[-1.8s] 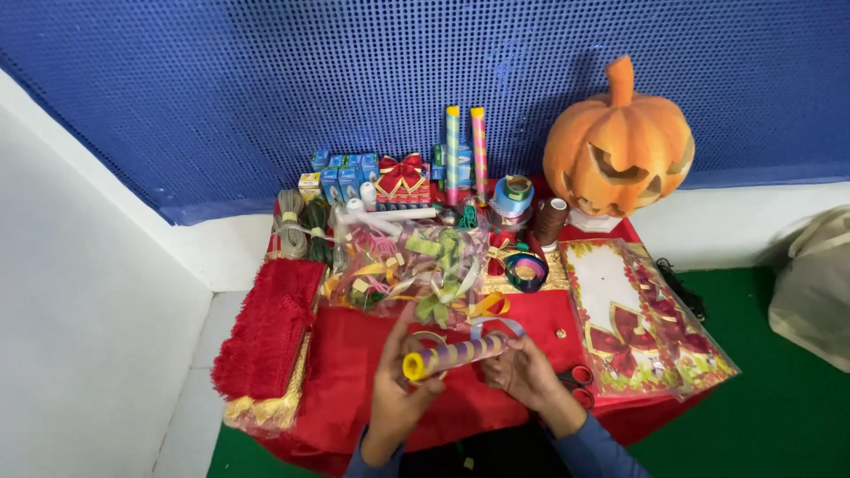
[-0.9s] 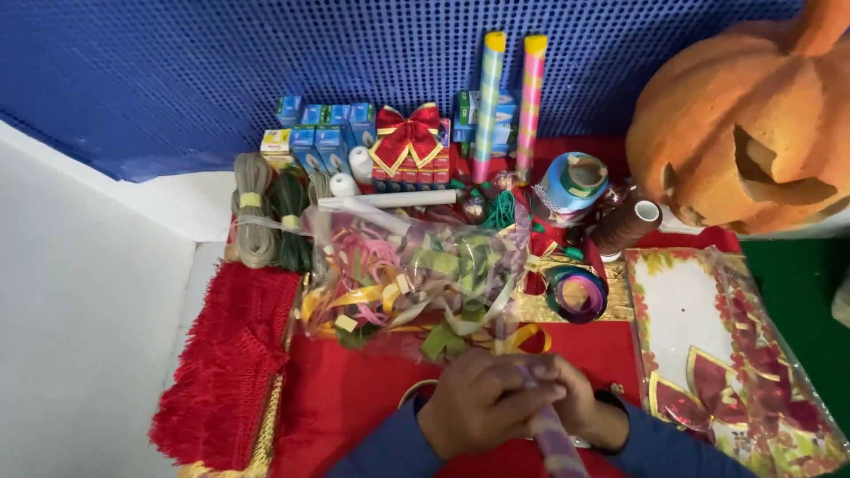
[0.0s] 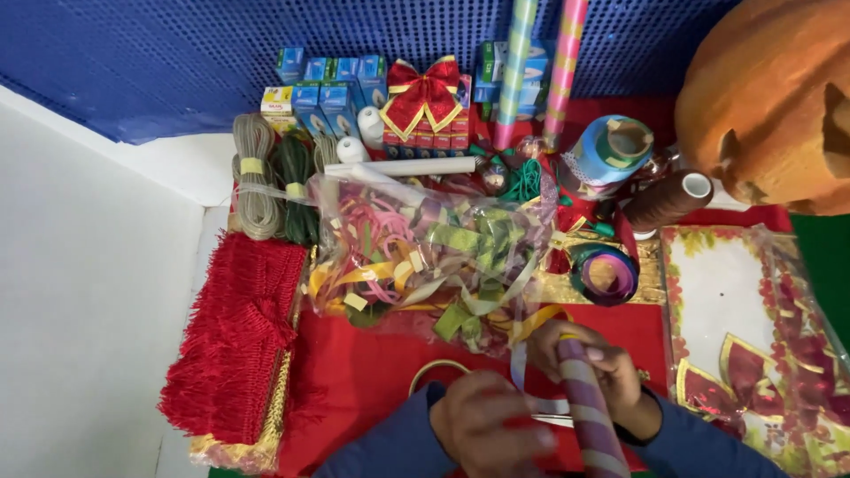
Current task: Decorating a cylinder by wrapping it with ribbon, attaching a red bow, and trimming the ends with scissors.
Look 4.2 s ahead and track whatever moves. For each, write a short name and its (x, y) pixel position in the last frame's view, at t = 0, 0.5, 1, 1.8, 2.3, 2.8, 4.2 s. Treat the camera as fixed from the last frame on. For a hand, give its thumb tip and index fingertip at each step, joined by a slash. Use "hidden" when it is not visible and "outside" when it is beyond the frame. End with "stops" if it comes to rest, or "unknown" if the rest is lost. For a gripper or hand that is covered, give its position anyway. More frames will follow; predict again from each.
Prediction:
purple and gold striped tube: (588, 405) (638, 395) (628, 404) (675, 395) (688, 393) (598, 366) (541, 286)
left hand: (564, 468)/(555, 437) (563, 469)/outside (571, 469)/outside (577, 473)/(599, 476) outside/(581, 472) (548, 412)/(480, 360) (426, 278)/(438, 265)
right hand: (583, 346)/(553, 362) (646, 341)/(606, 350) (634, 326)/(614, 348) (706, 355)/(643, 325) (695, 334)/(636, 321) (717, 317)/(660, 317) (668, 299)/(619, 286)

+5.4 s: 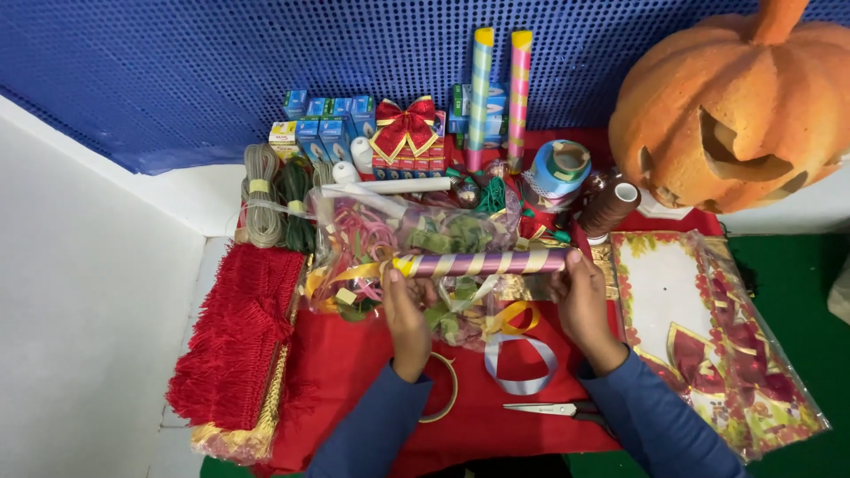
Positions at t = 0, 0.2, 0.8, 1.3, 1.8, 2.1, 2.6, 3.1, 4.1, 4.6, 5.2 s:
purple and gold striped tube: (481, 263) (484, 260) (523, 234) (436, 269) (434, 270) (442, 271) (457, 276) (462, 278) (463, 279) (464, 278) (490, 274)
red bow with gold trim: (535, 234) (535, 234) (535, 234) (535, 234) (535, 234) (531, 241) (551, 233) (523, 293) (517, 294) (558, 232) (573, 283)
dark teal ribbon roll: (560, 271) (560, 271) (560, 271) (560, 271) (546, 266) (551, 266) (590, 261) (575, 319) stops
left hand: (392, 277)/(416, 264) (397, 271)/(423, 268) (447, 279)/(444, 242) (476, 295)/(461, 275) (457, 305)/(458, 288) (464, 310)/(461, 290) (477, 310)/(474, 297) (483, 316)/(476, 307) (484, 317)/(477, 304) (485, 319)/(476, 303) (500, 329)/(481, 311)
right hand: (573, 253)/(560, 273) (578, 247)/(561, 277) (627, 235)/(585, 262) (526, 281)/(506, 291) (525, 267)/(534, 252) (531, 263)/(541, 253) (574, 239)/(577, 237) (583, 233)/(542, 247) (542, 280)/(537, 270) (596, 237)/(601, 232) (591, 252)/(586, 252)

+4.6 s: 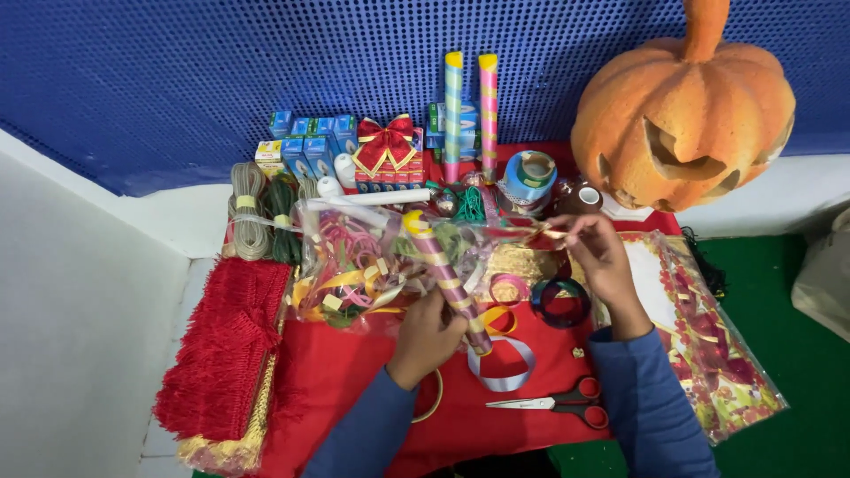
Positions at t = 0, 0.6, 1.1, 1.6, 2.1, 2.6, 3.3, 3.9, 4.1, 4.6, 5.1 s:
purple and gold striped tube: (446, 281) (470, 276) (467, 278) (478, 294) (489, 299) (487, 298) (480, 291) (483, 292) (483, 293) (485, 292) (480, 280)
red bow with gold trim: (531, 234) (544, 282) (476, 398) (440, 406) (449, 384) (469, 354) (435, 379) (433, 379) (435, 378) (440, 372) (441, 353)
left hand: (467, 319)/(458, 305) (481, 328)/(463, 312) (483, 312)/(457, 327) (471, 315)/(460, 316) (477, 325)/(462, 321) (488, 333)/(466, 321) (490, 329)/(470, 315) (491, 333)/(471, 317) (489, 330)/(471, 316) (490, 331)/(472, 311) (486, 323)/(470, 320)
right hand: (566, 238)/(570, 233) (561, 250)/(557, 250) (579, 289)/(581, 307) (549, 299)/(545, 313) (548, 297)/(546, 307) (538, 307)/(529, 308) (516, 299)/(490, 304) (515, 300)/(492, 309) (520, 302)/(491, 313) (521, 299)/(492, 314) (528, 293)/(483, 291)

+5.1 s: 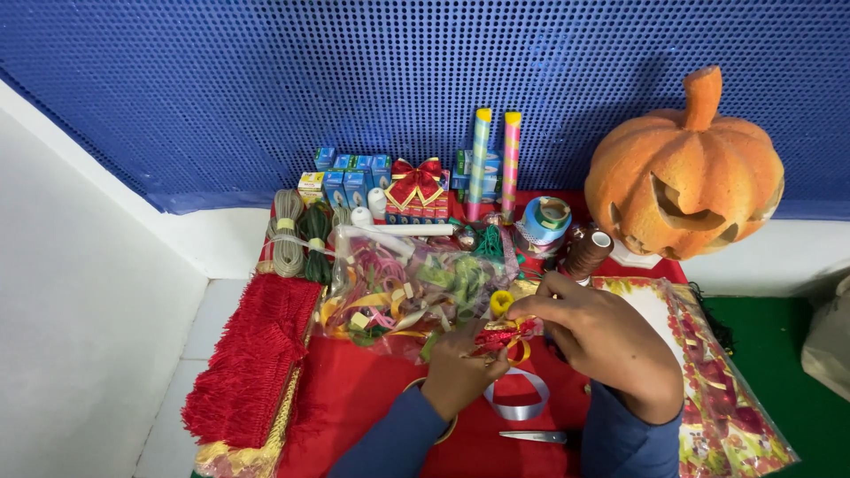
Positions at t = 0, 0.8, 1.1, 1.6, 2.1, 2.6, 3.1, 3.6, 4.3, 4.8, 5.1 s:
purple and gold striped tube: (501, 311) (501, 308) (500, 308) (499, 307) (501, 309) (518, 327) (516, 350) (514, 353) (512, 350) (511, 349) (510, 342)
red bow with gold trim: (503, 333) (489, 333) (491, 332) (490, 334) (493, 337) (503, 348) (495, 363) (506, 372) (510, 371) (509, 369) (508, 363)
left hand: (505, 351)/(489, 348) (504, 346)/(487, 353) (498, 344)/(488, 335) (499, 344)/(487, 343) (499, 343)/(493, 330) (506, 372)/(501, 338) (510, 372)/(513, 334) (513, 365)/(499, 352) (509, 346)/(495, 347) (508, 347)/(498, 339) (508, 338)/(494, 339)
right hand: (551, 319)/(510, 314) (514, 319)/(509, 320) (511, 321)/(510, 322) (507, 317)/(511, 318) (507, 320)/(507, 302) (530, 339)/(526, 334) (517, 364)/(523, 358) (521, 367)/(531, 362) (528, 358)/(523, 350) (515, 356)/(522, 353) (522, 350)/(526, 346)

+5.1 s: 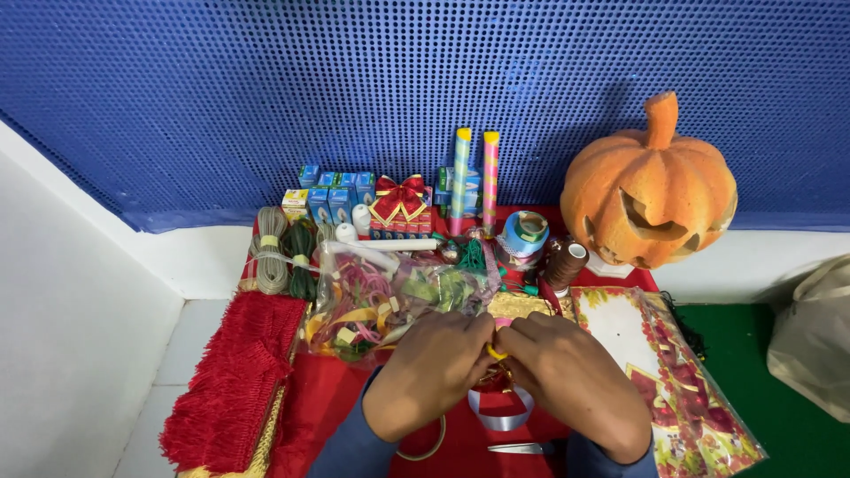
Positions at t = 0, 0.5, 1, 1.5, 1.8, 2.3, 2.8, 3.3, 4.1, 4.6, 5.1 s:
purple and gold striped tube: (495, 355) (496, 354) (497, 348) (497, 349) (497, 351) (492, 343) (492, 333) (493, 312) (496, 310) (493, 301) (493, 303)
red bow with gold trim: (494, 376) (495, 374) (493, 369) (488, 369) (488, 371) (488, 362) (490, 353) (504, 328) (509, 333) (504, 322) (501, 324)
left hand: (494, 351)/(480, 352) (498, 355)/(481, 350) (499, 350)/(482, 343) (495, 353)/(488, 339) (496, 361)/(489, 344) (492, 343)/(486, 336) (479, 324)/(485, 326) (490, 315)/(488, 304) (467, 320)/(498, 302) (475, 311)/(494, 295) (457, 316)/(493, 299)
right hand: (507, 362)/(511, 358) (506, 360)/(511, 358) (510, 353)/(510, 350) (506, 361)/(498, 348) (503, 354)/(502, 352) (510, 343)/(497, 338) (510, 327)/(501, 331) (532, 339)/(521, 291) (519, 307)/(516, 292) (513, 334)/(502, 293) (510, 327)/(508, 309)

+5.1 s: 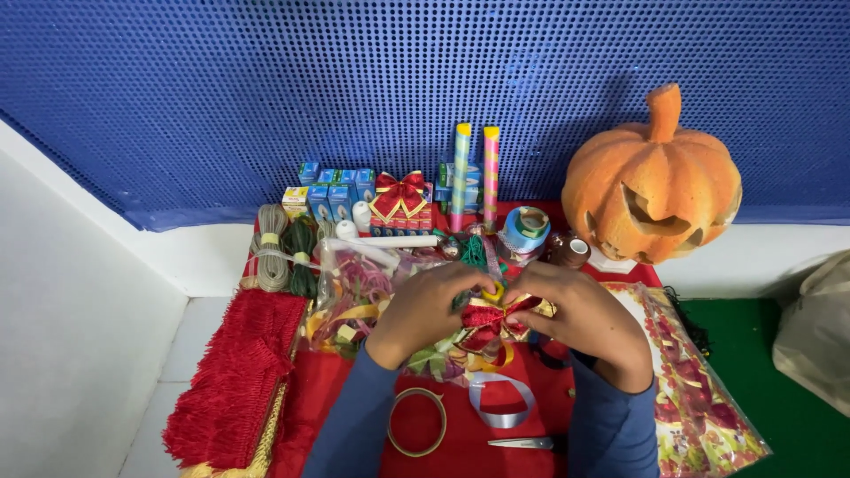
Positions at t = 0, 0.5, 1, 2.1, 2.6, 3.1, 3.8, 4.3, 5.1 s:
purple and gold striped tube: (493, 297) (498, 297) (494, 308) hidden (500, 275) (503, 243) (524, 246) (518, 245) (441, 202)
red bow with gold trim: (501, 319) (502, 321) (504, 326) (476, 278) (564, 219) (560, 200) (572, 179) (573, 182) (445, 140)
clear plastic bag of ribbons: (385, 296) (385, 296) (385, 296) (385, 296) (385, 296) (385, 317) (410, 307) (403, 307) (344, 309)
left hand: (456, 310)/(493, 293) (452, 312)/(498, 296) (473, 315)/(492, 297) (468, 283)/(462, 259) (450, 258)/(445, 223) (467, 291)/(454, 278) (495, 309)/(493, 272) (490, 312)/(486, 279) (483, 301)/(476, 284)
right hand: (510, 321)/(507, 303) (509, 319)/(512, 302) (511, 333)/(501, 285) (485, 316)/(471, 277) (526, 248)/(537, 220) (520, 224)/(536, 204) (540, 220)/(556, 200) (541, 221)/(564, 200) (442, 178)/(458, 167)

